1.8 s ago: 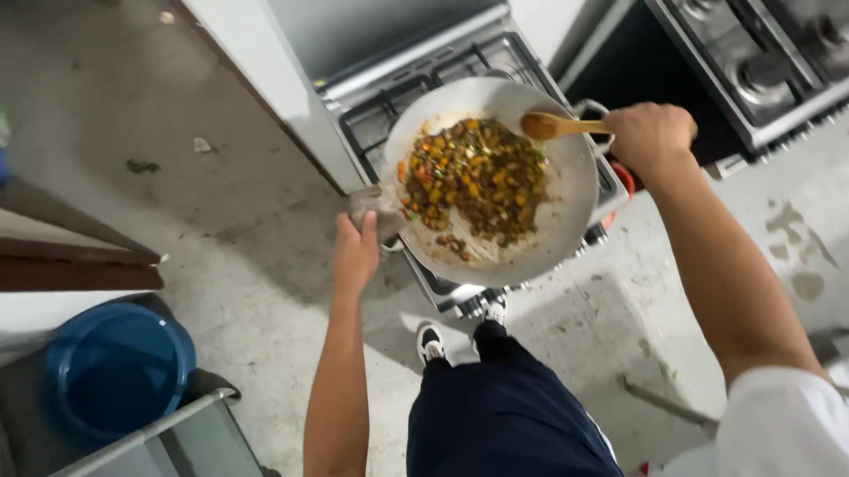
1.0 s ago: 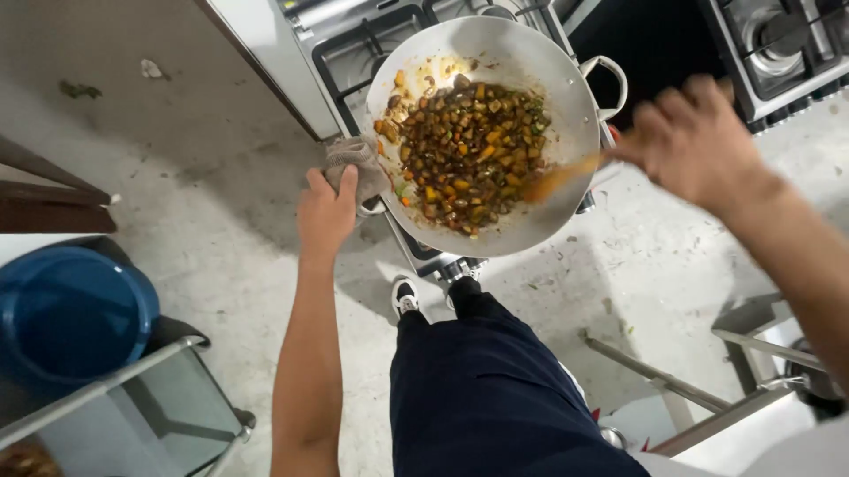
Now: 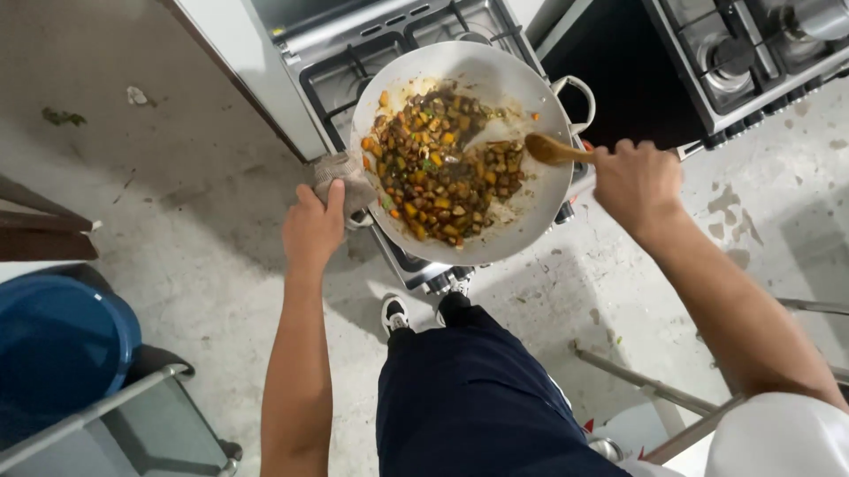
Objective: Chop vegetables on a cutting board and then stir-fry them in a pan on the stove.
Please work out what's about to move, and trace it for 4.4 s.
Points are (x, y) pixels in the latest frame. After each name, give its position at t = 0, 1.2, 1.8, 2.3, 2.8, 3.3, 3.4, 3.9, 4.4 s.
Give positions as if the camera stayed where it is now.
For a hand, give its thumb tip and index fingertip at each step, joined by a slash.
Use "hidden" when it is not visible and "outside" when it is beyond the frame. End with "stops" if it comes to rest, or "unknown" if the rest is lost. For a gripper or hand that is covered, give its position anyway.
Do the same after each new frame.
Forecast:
wooden spoon: (577, 154) (485, 153) (484, 185) (509, 201) (489, 184) (535, 144) (498, 152) (469, 124) (530, 185)
grey-brown cloth: (342, 179) (340, 181) (343, 182) (342, 191) (329, 207) (340, 184) (339, 181) (334, 181) (261, 187)
metal wok with vegetables: (462, 152) (465, 152) (461, 153) (454, 157) (447, 161) (456, 160) (458, 161) (461, 164) (468, 171)
left hand: (341, 188)/(314, 200) (335, 185)/(315, 203) (339, 184)/(320, 198) (341, 197)/(318, 206) (326, 213)/(309, 217) (336, 186)/(313, 200) (334, 184)/(311, 197) (327, 183)/(310, 191) (251, 219)/(248, 204)
right hand: (611, 171)/(611, 166) (532, 161)/(484, 152) (537, 210)/(509, 185) (569, 225)/(538, 206) (540, 197)/(527, 189) (559, 166)/(554, 160) (526, 171)/(523, 162) (508, 138)/(488, 126) (577, 225)/(566, 205)

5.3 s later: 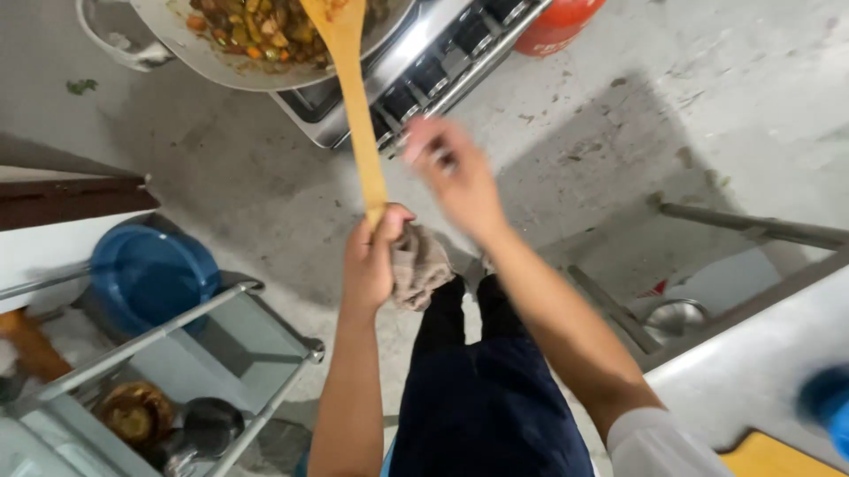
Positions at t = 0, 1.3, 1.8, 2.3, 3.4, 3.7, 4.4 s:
wooden spoon: (356, 99) (236, 191) (232, 194) (228, 197) (228, 187) (226, 183) (401, 22)
grey-brown cloth: (418, 265) (351, 298) (349, 300) (350, 304) (352, 298) stops
black stove knob: (430, 76) (446, 108) (445, 107) (442, 106) (443, 102) (445, 101) (362, 119)
left hand: (394, 216)/(406, 216) (293, 269)/(324, 261) (291, 272)/(322, 263) (291, 275)/(322, 264) (290, 269)/(322, 260) (293, 266)/(323, 256) (302, 252)/(316, 259)
right hand: (412, 149)/(417, 124) (427, 103)/(431, 102) (425, 102)/(432, 104) (423, 103)/(434, 105) (429, 98)/(437, 98) (430, 98)/(439, 92) (421, 173)/(409, 171)

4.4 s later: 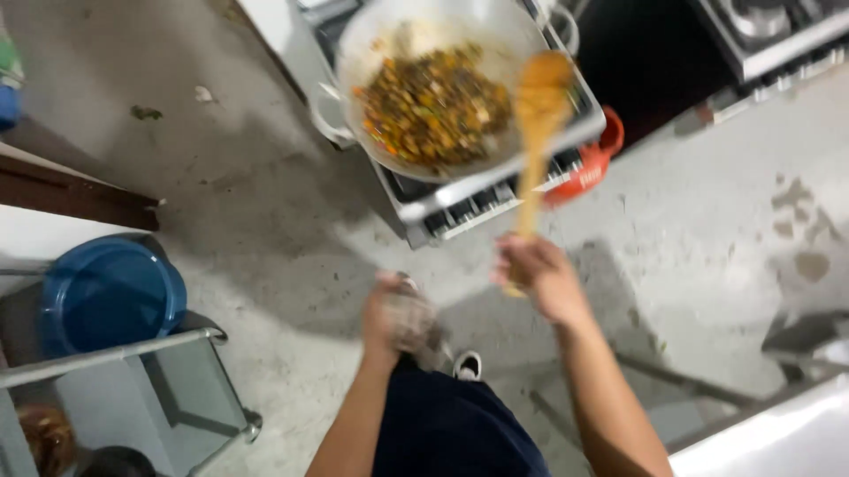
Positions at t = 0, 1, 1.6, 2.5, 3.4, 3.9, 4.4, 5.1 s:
wooden spoon: (535, 159) (449, 109) (483, 157) (475, 53) (434, 80) (467, 155) (519, 130) (463, 86)
grey-brown cloth: (415, 325) (307, 118) (303, 137) (305, 129) (302, 118) stops
metal wok with vegetables: (444, 80) (402, 51) (380, 59) (380, 67) (384, 62) (383, 61) (382, 61) (391, 60)
left hand: (391, 281)/(401, 289) (311, 111)/(288, 111) (307, 130)/(277, 120) (310, 128)/(272, 107) (308, 115)/(273, 96) (308, 113)/(276, 98) stops
right hand: (517, 244)/(504, 242) (500, 121)/(480, 108) (526, 156)/(514, 159) (511, 60)/(503, 55) (492, 64)/(453, 66) (520, 157)/(489, 148) (557, 146)/(537, 127) (514, 100)/(498, 91)

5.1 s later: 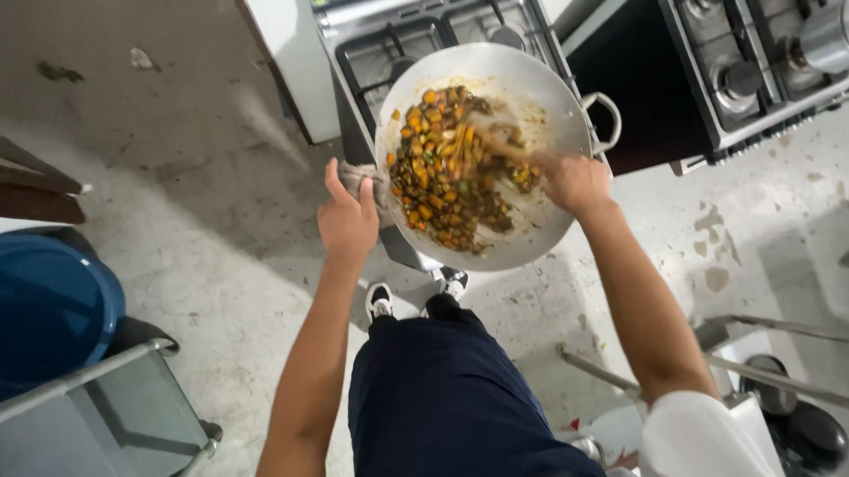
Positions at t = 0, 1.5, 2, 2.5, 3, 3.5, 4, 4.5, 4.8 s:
wooden spoon: (511, 151) (529, 219) (533, 188) (514, 168) (600, 142) (584, 185) (593, 203) (665, 234) (708, 248)
grey-brown cloth: (361, 183) (366, 176) (369, 182) (366, 179) (369, 179) (367, 187) (368, 182) (359, 178) (308, 225)
metal wok with vegetables: (484, 156) (485, 157) (484, 153) (484, 161) (482, 159) (472, 150) (477, 151) (477, 146) (468, 144)
left hand: (367, 179)/(331, 156) (372, 174)/(339, 153) (376, 178)/(342, 156) (376, 179)/(340, 151) (378, 174)/(339, 152) (370, 182)/(334, 169) (367, 175)/(336, 163) (348, 179)/(318, 165) (284, 257)/(255, 219)
right hand: (562, 176)/(545, 162) (596, 251)/(557, 229) (596, 221)/(563, 205) (539, 199)/(515, 177) (616, 216)/(611, 201) (578, 248)/(581, 230) (589, 255)/(595, 235) (610, 251)/(618, 226) (613, 254)/(628, 231)

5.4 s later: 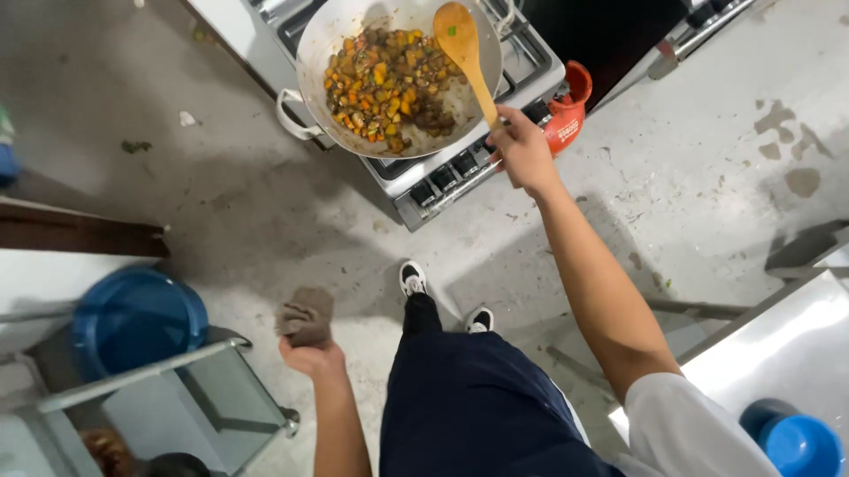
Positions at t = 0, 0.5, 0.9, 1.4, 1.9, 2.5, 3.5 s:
wooden spoon: (475, 77) (713, 329) outside outside outside hidden hidden
grey-brown cloth: (306, 317) (402, 309) (407, 311) (405, 425) outside outside outside
left hand: (278, 335)/(286, 311) (381, 282)/(410, 282) (391, 286)/(416, 283) (376, 421)/(395, 403) outside outside outside
right hand: (498, 130)/(495, 104) (632, 349)/(648, 339) outside outside outside/(608, 454) outside outside

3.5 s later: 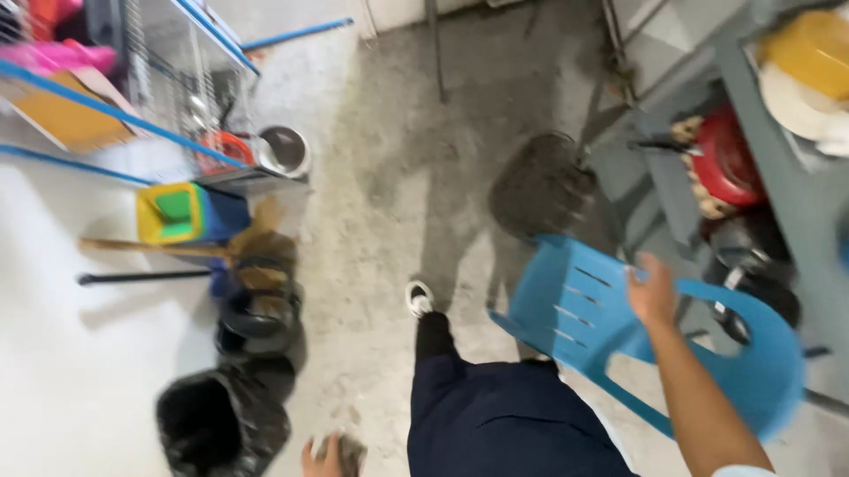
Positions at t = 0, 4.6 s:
grey-brown cloth: (342, 456) (347, 141)
left hand: (332, 420)/(309, 411) (339, 128)/(330, 137)
right hand: (626, 271)/(637, 257) outside

